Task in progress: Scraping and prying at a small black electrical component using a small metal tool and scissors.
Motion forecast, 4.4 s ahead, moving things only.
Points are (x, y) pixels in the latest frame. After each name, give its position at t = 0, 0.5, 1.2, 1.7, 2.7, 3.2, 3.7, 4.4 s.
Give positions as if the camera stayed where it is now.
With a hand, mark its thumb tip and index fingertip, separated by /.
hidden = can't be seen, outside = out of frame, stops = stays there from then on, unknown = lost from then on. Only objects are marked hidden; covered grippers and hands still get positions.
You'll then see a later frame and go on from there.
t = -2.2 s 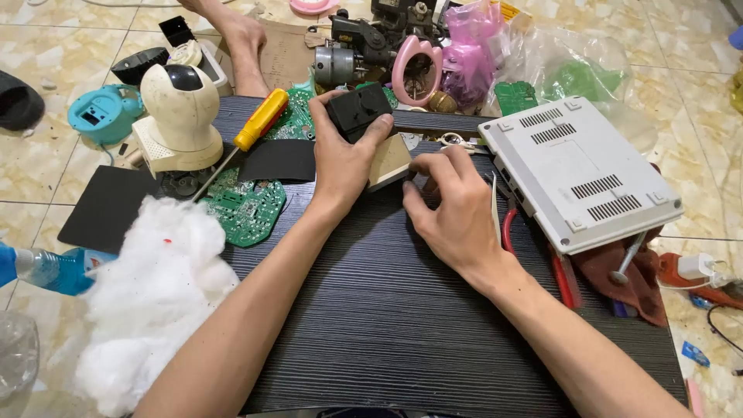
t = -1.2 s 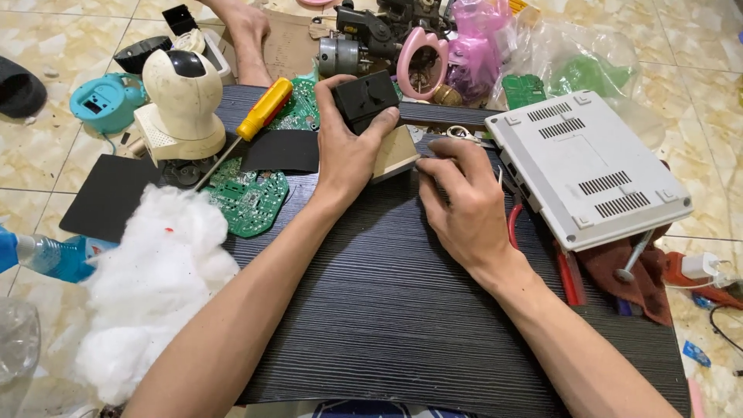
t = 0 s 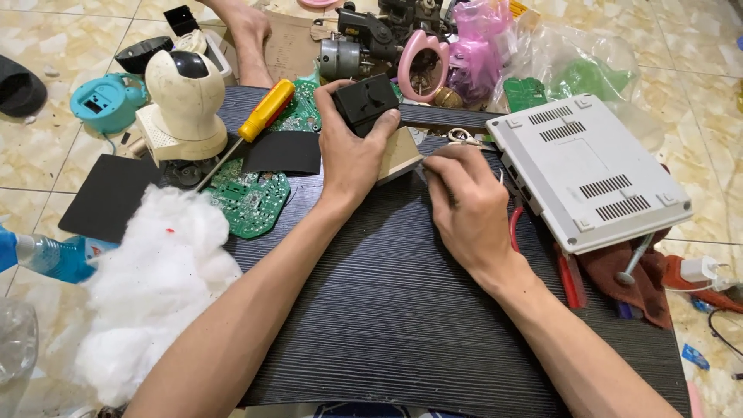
small dark piece of sandpaper: (424, 166) (427, 166) (427, 166) (423, 168) (410, 175) (416, 172) (419, 171) (423, 171)
right hand: (427, 173)/(427, 161) (432, 171)/(429, 160) (434, 163)/(428, 163) (431, 164)/(423, 164) (419, 172)/(413, 173) (424, 170)/(420, 174) (422, 172)/(420, 171) (428, 171)/(425, 169)

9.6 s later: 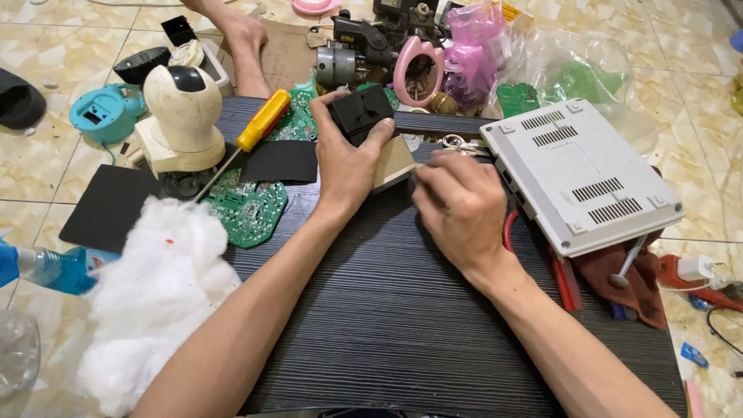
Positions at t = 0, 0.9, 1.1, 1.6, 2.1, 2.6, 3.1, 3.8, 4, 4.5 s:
right hand: (419, 174)/(416, 173) (419, 174)/(417, 171) (420, 173)/(417, 170) (415, 176)/(413, 172) (410, 182)/(404, 180) (440, 166)/(433, 159) (423, 174)/(419, 174) (428, 171)/(428, 157) (428, 164)/(429, 153) (430, 163)/(433, 157)

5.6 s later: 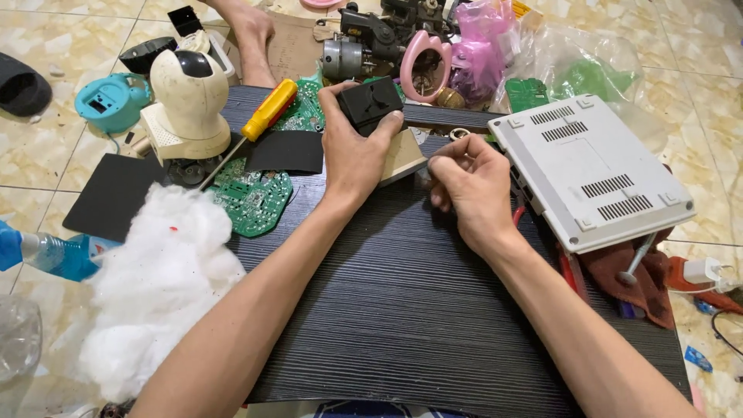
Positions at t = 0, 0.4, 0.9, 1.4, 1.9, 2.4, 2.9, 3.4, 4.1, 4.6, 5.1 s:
small dark piece of sandpaper: (425, 174) (427, 174) (428, 174) (427, 175) (436, 173) (429, 175) (424, 176) (443, 166) (436, 165) (442, 156) (441, 154)
left hand: (401, 114)/(354, 84) (399, 114)/(355, 85) (401, 116)/(356, 86) (402, 116)/(355, 85) (402, 116)/(357, 85) (402, 118)/(357, 86) (401, 117)/(357, 87) (404, 117)/(358, 84) (418, 119)/(368, 86) (396, 102)/(362, 74) (385, 101)/(354, 87)
right hand: (436, 164)/(437, 159) (437, 161)/(440, 161) (440, 162)/(441, 159) (436, 167)/(438, 161) (446, 158)/(447, 156) (440, 161)/(440, 156) (432, 162)/(434, 156) (452, 149)/(454, 147) (445, 157)/(449, 153) (452, 147)/(460, 139) (443, 154)/(450, 149)

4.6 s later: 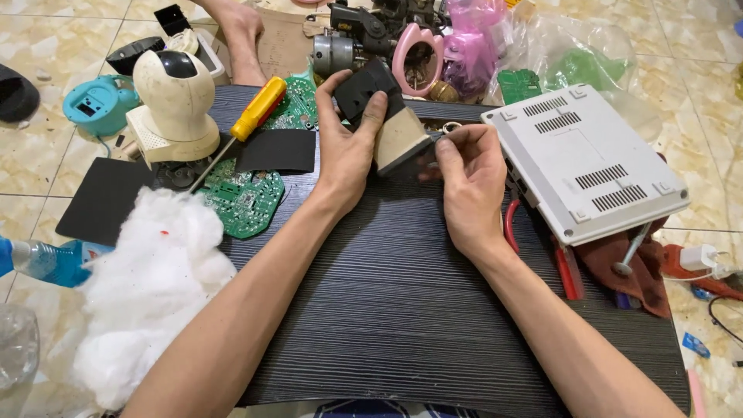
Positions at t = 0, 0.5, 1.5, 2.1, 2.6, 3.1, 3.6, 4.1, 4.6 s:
black and beige security camera: (381, 114) (376, 122) (354, 112) (363, 114) (362, 113) (362, 116) (357, 117) stops
small dark piece of sandpaper: (431, 154) (430, 152) (423, 156) (410, 163) (411, 159) (415, 161) (416, 155) (412, 158) (412, 160)
left hand: (383, 101)/(349, 73) (372, 99)/(341, 87) (387, 98)/(320, 70) (394, 108)/(333, 71) (407, 109)/(316, 66) (396, 103)/(350, 98) (397, 102)/(326, 87) (390, 105)/(342, 102) (389, 105)/(342, 102)
right hand: (441, 145)/(448, 137) (432, 152)/(439, 147) (426, 151)/(432, 143) (421, 158)/(428, 147) (422, 153)/(426, 142) (420, 153)/(426, 144) (420, 148)/(425, 137) stops

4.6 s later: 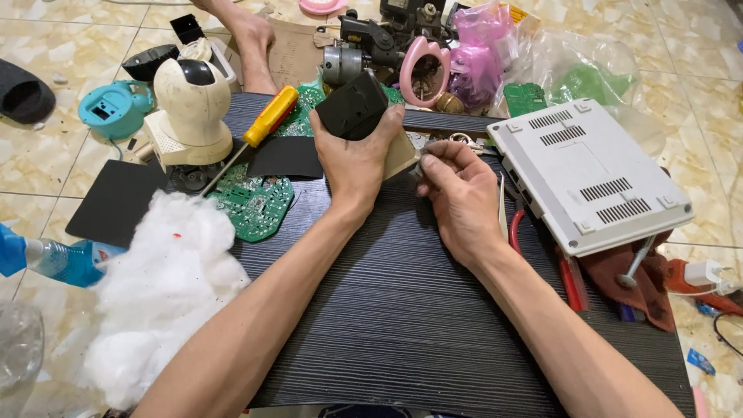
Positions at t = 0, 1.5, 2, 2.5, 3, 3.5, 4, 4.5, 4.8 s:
black and beige security camera: (366, 122) (382, 126) (380, 125) (384, 128) (392, 132) stops
small dark piece of sandpaper: (419, 166) (406, 185) (411, 183) (401, 185) (404, 185) (412, 186) (401, 188) stops
left hand: (399, 111)/(352, 108) (425, 128)/(385, 92) (421, 125)/(384, 101) (424, 128)/(388, 100) (431, 132)/(395, 103) stops
right hand: (424, 155)/(430, 144) (411, 183)/(416, 176) (413, 184)/(420, 182) (406, 188)/(415, 188) stops

